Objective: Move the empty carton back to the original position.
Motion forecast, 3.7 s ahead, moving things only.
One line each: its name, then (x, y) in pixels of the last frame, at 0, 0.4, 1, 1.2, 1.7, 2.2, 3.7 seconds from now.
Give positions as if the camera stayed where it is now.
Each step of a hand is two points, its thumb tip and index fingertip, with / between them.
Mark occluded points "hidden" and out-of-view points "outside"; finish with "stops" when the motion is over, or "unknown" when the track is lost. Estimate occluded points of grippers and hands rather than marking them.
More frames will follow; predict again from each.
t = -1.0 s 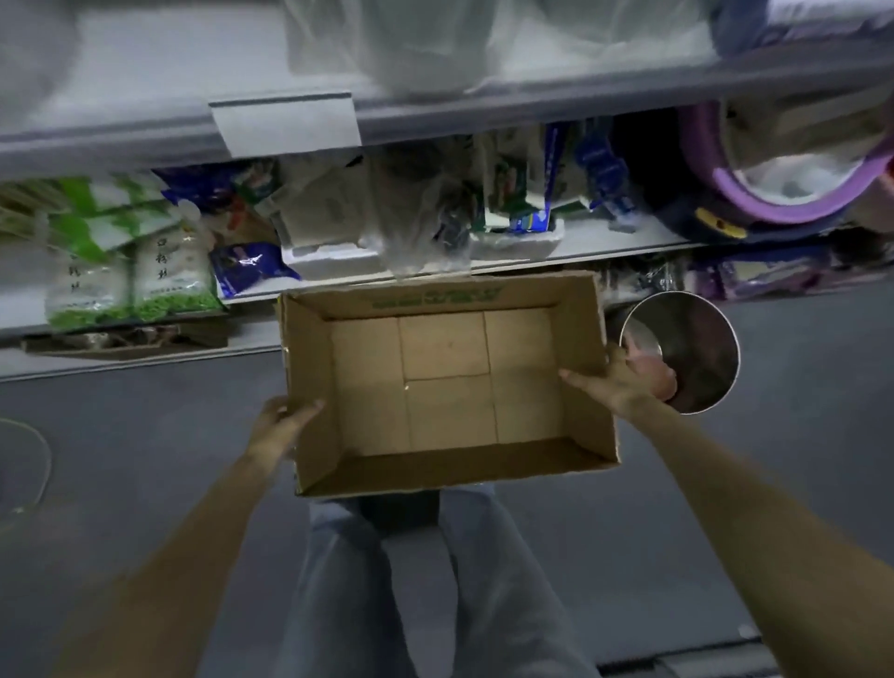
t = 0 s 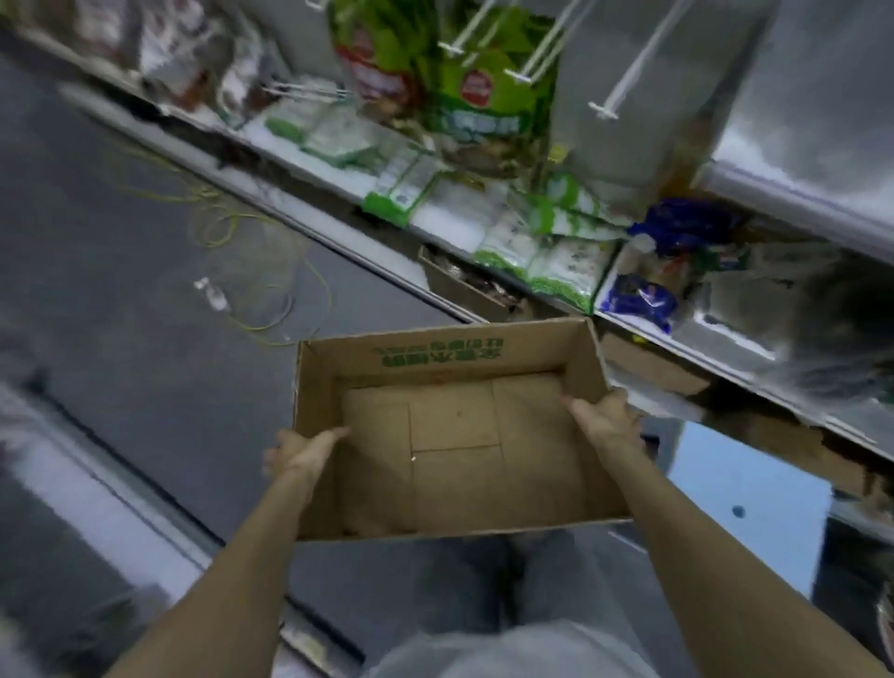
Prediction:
empty brown cardboard carton with green lettering: (458, 431) (162, 342) outside outside outside outside outside
left hand: (345, 424)/(282, 438) (38, 398)/(12, 438) outside outside outside outside outside
right hand: (564, 395)/(616, 395) (219, 243)/(305, 223) outside outside outside outside outside

